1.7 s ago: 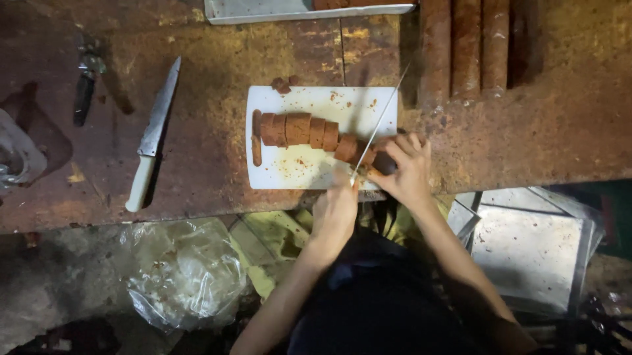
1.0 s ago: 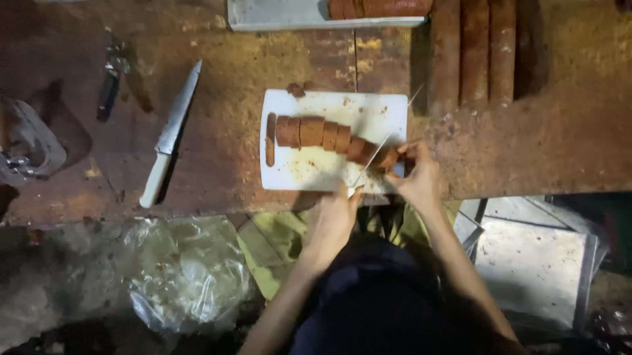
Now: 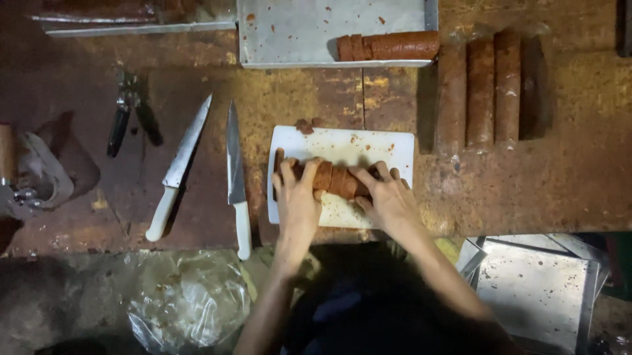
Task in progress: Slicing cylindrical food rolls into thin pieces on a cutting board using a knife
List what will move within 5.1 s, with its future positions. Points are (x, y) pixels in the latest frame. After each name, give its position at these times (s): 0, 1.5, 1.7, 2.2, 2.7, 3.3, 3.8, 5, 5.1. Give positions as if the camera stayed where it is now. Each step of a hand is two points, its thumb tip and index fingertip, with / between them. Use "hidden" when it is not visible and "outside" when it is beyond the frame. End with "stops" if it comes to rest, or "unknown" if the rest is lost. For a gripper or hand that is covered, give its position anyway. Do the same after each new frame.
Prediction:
brown food roll: (338, 179) (386, 20) stops
brown food roll: hidden hidden outside (361, 128) (380, 163) (358, 204) (365, 208) (347, 184) (349, 185)
clear plastic wrapper: hidden hidden outside (361, 128) (384, 151) (358, 207) (345, 227) (176, 311) hidden
left hand: (321, 196)/(322, 165) (319, 14)/outside (289, 55)/(293, 54) (317, 129)/(360, 149) (361, 194)/(357, 165) (327, 193)/(347, 185) (342, 200)/(348, 202) (198, 290)/(174, 306) (217, 247)/(186, 248)

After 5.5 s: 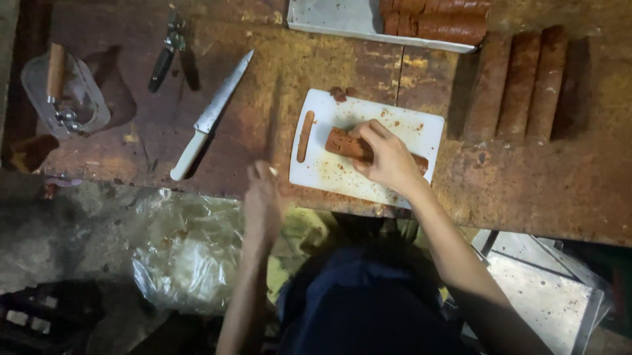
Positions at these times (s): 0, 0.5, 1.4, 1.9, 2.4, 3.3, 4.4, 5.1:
white-handled slicing knife: (273, 133) (352, 105) (336, 150) (348, 125) (344, 156) (373, 125) (373, 138) (354, 171)
left hand: (287, 186)/(268, 168) (346, 148)/(334, 157) (327, 188)/(314, 185) (342, 171)/(330, 173) (341, 191)/(324, 189) (365, 164)/(351, 169) (365, 175)/(350, 180) (346, 213)/(332, 220)
right hand: (352, 162)/(355, 138) (350, 159)/(359, 139) (353, 160)/(358, 141) (363, 166)/(368, 140) (364, 161)/(371, 140) (374, 168)/(382, 150) (383, 171)/(392, 147) (383, 170)/(392, 151)

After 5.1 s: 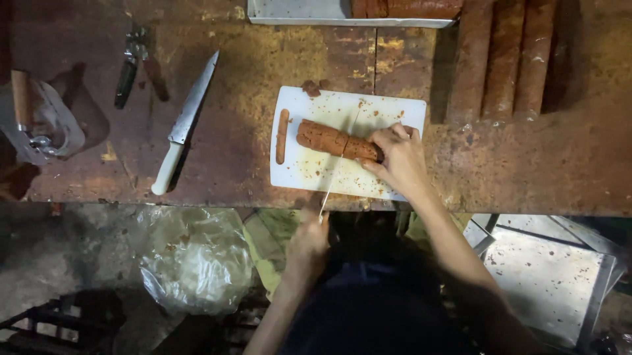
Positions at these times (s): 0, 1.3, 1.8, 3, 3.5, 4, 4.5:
white-handled slicing knife: (336, 170) (344, 169) (356, 149) (360, 167) (386, 132) (375, 164) (375, 162)
left hand: (329, 215)/(316, 223) (340, 212)/(328, 222) (350, 181)/(333, 181) (353, 209)/(335, 217) (371, 180)/(355, 186) (364, 197)/(353, 203) (361, 196)/(347, 203)
right hand: (363, 167)/(371, 147) (374, 167)/(377, 147) (372, 169)/(381, 151) (382, 167)/(389, 154) (388, 175)/(396, 155) (389, 171)/(397, 153) (392, 173)/(402, 159)

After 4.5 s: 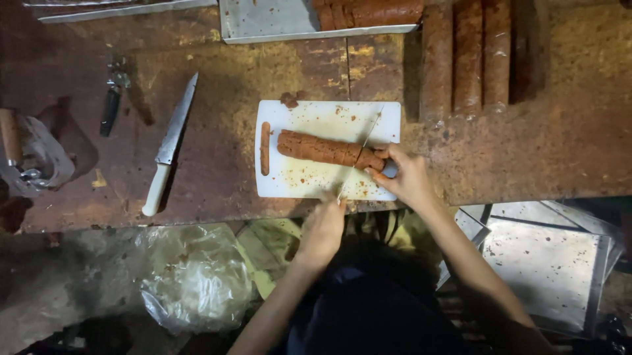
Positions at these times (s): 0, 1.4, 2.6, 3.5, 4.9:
white-handled slicing knife: (354, 164) (367, 170) (235, 154) stops
brown food roll: (331, 152) (335, 149) outside outside outside
brown food roll: hidden hidden hidden outside (334, 132)
clear plastic wrapper: hidden hidden hidden outside (84, 228)
left hand: (344, 198)/(332, 205) (351, 208)/(338, 209) outside outside (119, 296)/(124, 303)
right hand: (370, 173)/(378, 158) (384, 177)/(392, 160) (402, 2)/outside outside (330, 148)/(327, 115)

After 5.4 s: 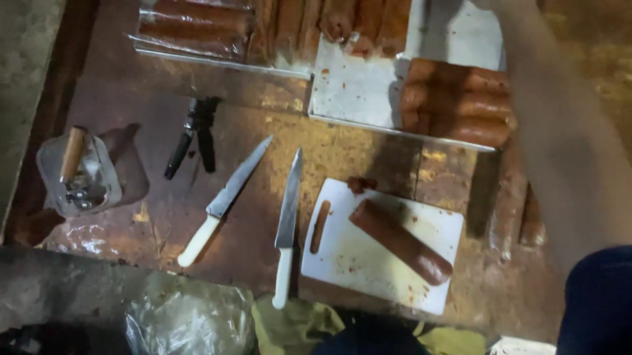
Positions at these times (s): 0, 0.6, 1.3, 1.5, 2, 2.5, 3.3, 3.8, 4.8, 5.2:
white-handled slicing knife: (287, 229) (287, 229) (287, 229) (287, 229) (287, 229) (294, 215) (295, 237) (295, 237) (351, 236) (360, 212)
brown food roll: (401, 242) (401, 242) (401, 242) (401, 242) (401, 242) (401, 242) (401, 242) (400, 236) (385, 245) (385, 241)
metal tray: (410, 61) (410, 61) (410, 61) (409, 82) (412, 113) (430, 185) stops
pack of plastic-wrapped rolls: hidden (600, 60) (598, 207) stops

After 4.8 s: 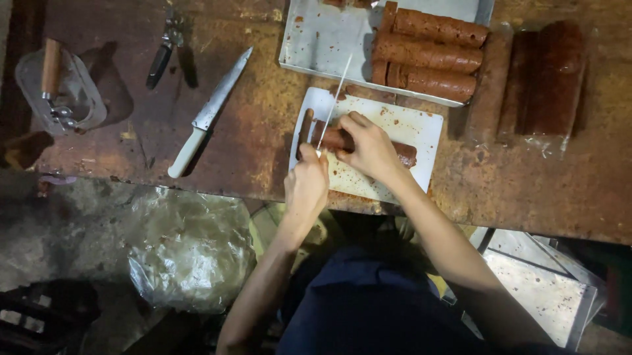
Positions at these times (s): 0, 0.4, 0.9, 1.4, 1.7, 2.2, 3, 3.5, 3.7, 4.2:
white-handled slicing knife: (326, 126) (333, 102) (307, 188) (343, 116) (335, 131) (326, 169) (328, 183) (365, 117) (358, 132) (346, 171)
left hand: (328, 155)/(314, 158) (328, 146)/(316, 150) (304, 226)/(290, 231) (340, 154)/(326, 159) (330, 174)/(315, 174) (328, 203)/(314, 207) (321, 222)/(303, 219) (358, 162)/(346, 163) (352, 175)/(342, 190) (341, 210)/(325, 212)
right hand: (336, 155)/(339, 131) (336, 154)/(341, 134) (332, 147)/(340, 131) (347, 157)/(352, 132) (343, 156)/(350, 135) (353, 161)/(359, 134) (361, 165)/(362, 130) (367, 161)/(375, 137) (366, 160)/(374, 137) (376, 170)/(380, 138)

